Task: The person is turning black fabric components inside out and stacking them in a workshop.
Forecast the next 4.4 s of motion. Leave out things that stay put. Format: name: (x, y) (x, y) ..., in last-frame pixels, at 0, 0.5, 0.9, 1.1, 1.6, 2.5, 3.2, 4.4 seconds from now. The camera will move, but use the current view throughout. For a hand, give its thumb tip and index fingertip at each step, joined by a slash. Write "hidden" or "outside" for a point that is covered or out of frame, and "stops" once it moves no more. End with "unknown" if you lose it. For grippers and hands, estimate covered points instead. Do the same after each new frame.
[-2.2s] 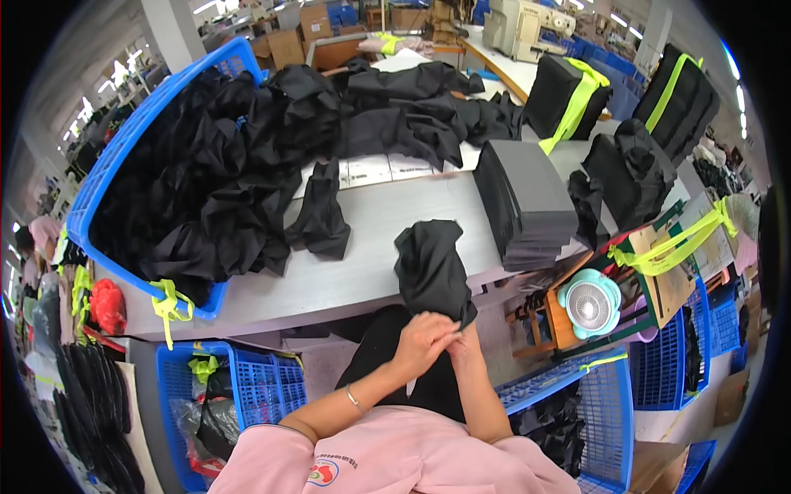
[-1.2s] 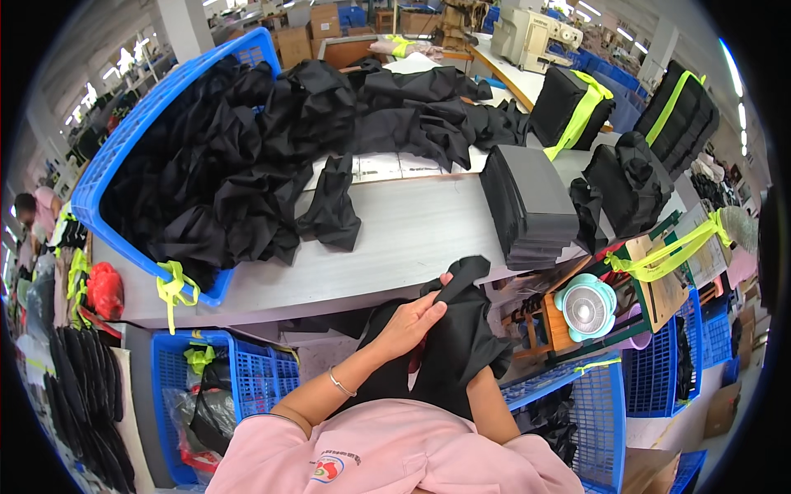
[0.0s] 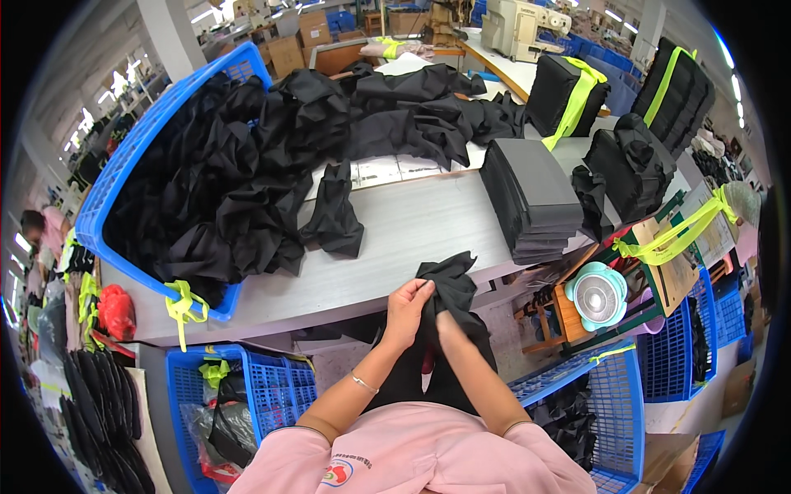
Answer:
black fabric pouch: (447, 290) (402, 289) (426, 321) (438, 342) (435, 353) (474, 348) (396, 282) (404, 345)
left hand: (431, 287)/(437, 287) (396, 242)/(400, 254) (417, 281)/(417, 285) (440, 304)/(439, 299) (418, 318)/(432, 320) (466, 356)/(477, 357) (391, 308)/(399, 291) (410, 343)/(417, 322)
right hand: (432, 280)/(418, 280) (407, 347)/(392, 326) (455, 324)/(466, 297) (449, 314)/(444, 300) (457, 319)/(457, 317) (413, 321)/(420, 340) (404, 334)/(403, 324) (478, 310)/(462, 307)

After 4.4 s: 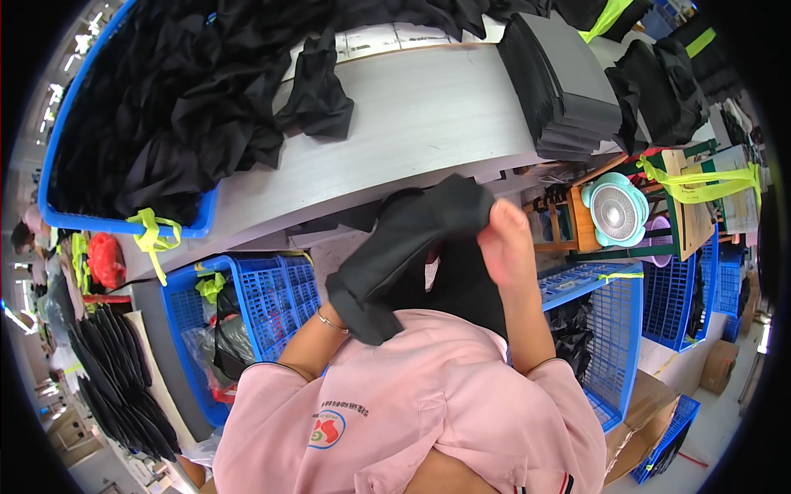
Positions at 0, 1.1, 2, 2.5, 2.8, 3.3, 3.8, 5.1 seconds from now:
black fabric pouch: (405, 247) (384, 221) (436, 104) (456, 98) (460, 91) (424, 99) stops
left hand: (413, 244)/(421, 218) (386, 236)/(392, 214) (372, 177)/(377, 163) (409, 128)/(413, 120) (449, 151)/(448, 139) (377, 123)/(379, 114) (395, 145)/(375, 118) (474, 187)/(483, 174)
right hand: (498, 210)/(478, 203) (457, 212)/(462, 194) (494, 104)/(492, 101) (439, 146)/(445, 142) (447, 151)/(450, 146) (477, 134)/(477, 122) (465, 137)/(475, 121) (566, 78)/(571, 84)

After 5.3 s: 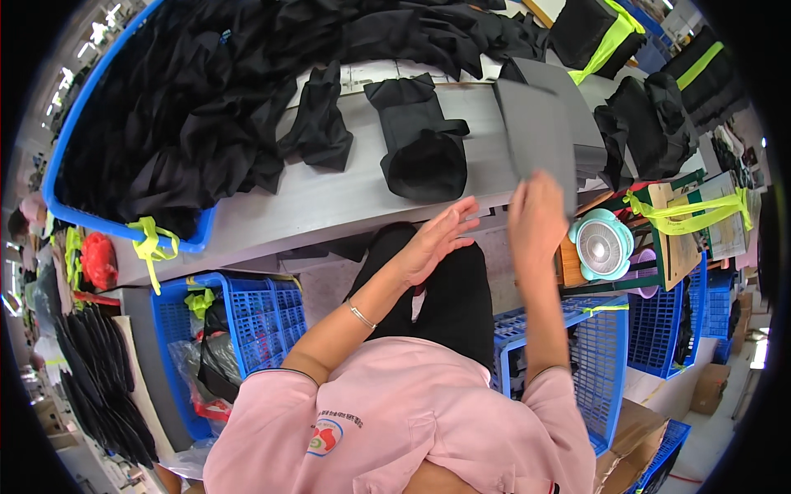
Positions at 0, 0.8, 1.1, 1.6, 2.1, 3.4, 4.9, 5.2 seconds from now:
black fabric pouch: (418, 140) (418, 140) (418, 140) (425, 131) (453, 180) (453, 202) (446, 148) (434, 148)
gray stiff insert panel: (538, 142) (416, 240) (431, 250) (447, 235) hidden hidden hidden hidden
left hand: (449, 210)/(472, 201) (424, 252)/(438, 231) (444, 261)/(452, 250) (395, 179)/(402, 156) (450, 262)/(469, 253) (438, 267)/(452, 234) (416, 237)/(426, 237) (423, 240)/(432, 242)
right hand: (524, 184)/(531, 185) (458, 300)/(461, 299) (444, 295)/(460, 267) (463, 255)/(470, 229) (437, 230)/(437, 218) (481, 226)/(463, 216) (423, 220)/(422, 207) (423, 214)/(423, 201)

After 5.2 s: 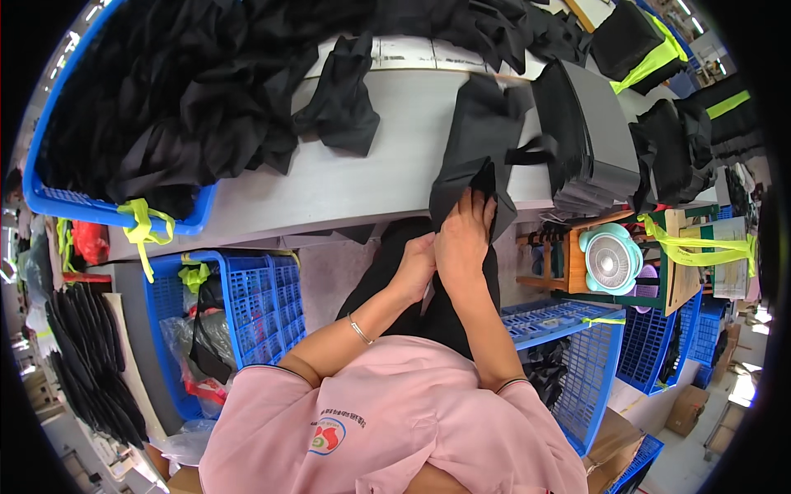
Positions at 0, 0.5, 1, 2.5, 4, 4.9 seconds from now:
black fabric pouch: (480, 151) (461, 169) (430, 212) (448, 264) hidden hidden
left hand: (442, 238)/(451, 241) (424, 260)/(430, 258) (402, 226)/(414, 221) (429, 293)/(432, 273) (456, 334)/(476, 312) (377, 188)/(356, 167)
right hand: (446, 211)/(448, 197) (423, 232)/(432, 219) (440, 304)/(441, 288) (465, 299)/(469, 281) (542, 321)/(552, 311) (462, 236)/(465, 217)

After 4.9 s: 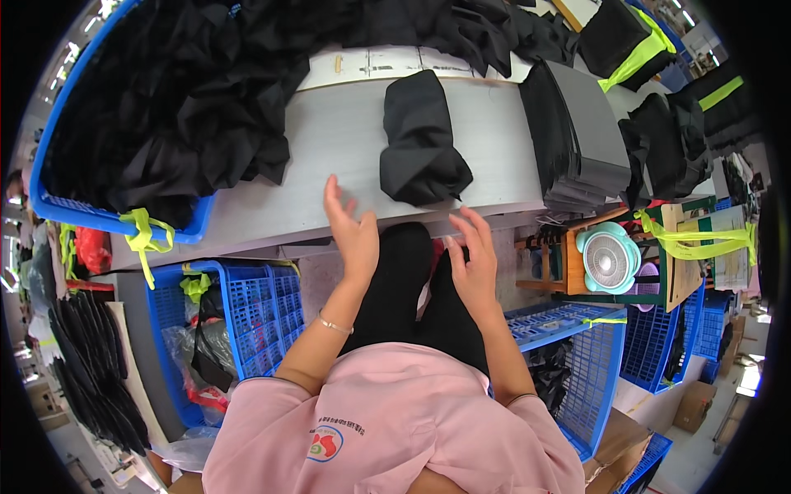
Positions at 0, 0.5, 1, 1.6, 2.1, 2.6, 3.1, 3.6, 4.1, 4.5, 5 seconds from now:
black fabric pouch: (420, 142) (432, 141) (482, 264) (479, 291) (497, 299) (463, 329) (503, 316) (470, 260) (458, 233) (449, 222) (386, 204)
left hand: (368, 195)/(347, 175) (456, 196)/(457, 190) (485, 364)/(491, 356) (481, 301)/(479, 297) (469, 318)/(479, 304) (448, 289)/(452, 269) (493, 322)/(496, 286) (467, 242)/(469, 243) (460, 181)/(459, 185) (443, 177)/(445, 182) (352, 132)/(357, 131)
right hand: (452, 240)/(455, 220) (439, 224)/(438, 212) (459, 265)/(459, 257) (467, 254)/(462, 248) (469, 273)/(474, 271) (457, 324)/(463, 304) (500, 290)/(498, 277) (455, 244)/(454, 228) (442, 277)/(441, 259) (422, 265)/(430, 261) (445, 280)/(449, 264)

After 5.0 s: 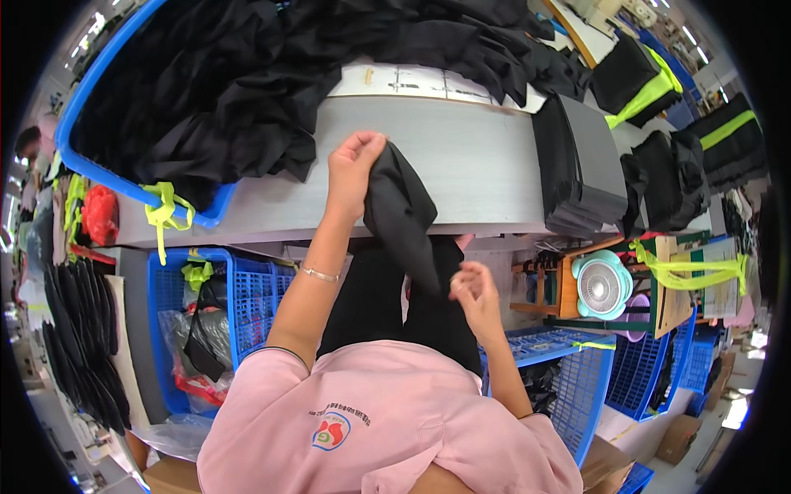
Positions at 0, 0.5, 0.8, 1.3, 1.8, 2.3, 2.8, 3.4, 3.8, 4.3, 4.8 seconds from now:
black fabric pouch: (402, 212) (426, 278) (468, 316) (442, 266) (397, 258) (400, 253) (400, 226) (458, 145) (467, 155) (453, 148) (455, 150)
left hand: (380, 141)/(384, 141) (388, 186)/(408, 202) (442, 284)/(457, 287) (449, 274)/(460, 263) (419, 268)/(428, 235) (388, 275)/(405, 261) (347, 229)/(368, 220) (394, 190)/(394, 176) (425, 152)/(441, 159) (426, 177)/(432, 166) (416, 182)/(426, 149)
right hand: (450, 287)/(455, 273) (458, 236)/(450, 234) (430, 232)/(426, 238) (395, 277)/(389, 277) (457, 265)/(451, 255) (470, 235)/(472, 212) (476, 257)/(484, 258) (511, 158)/(519, 148) (455, 193)/(462, 191) (476, 187)/(478, 186) (497, 198)/(509, 171)

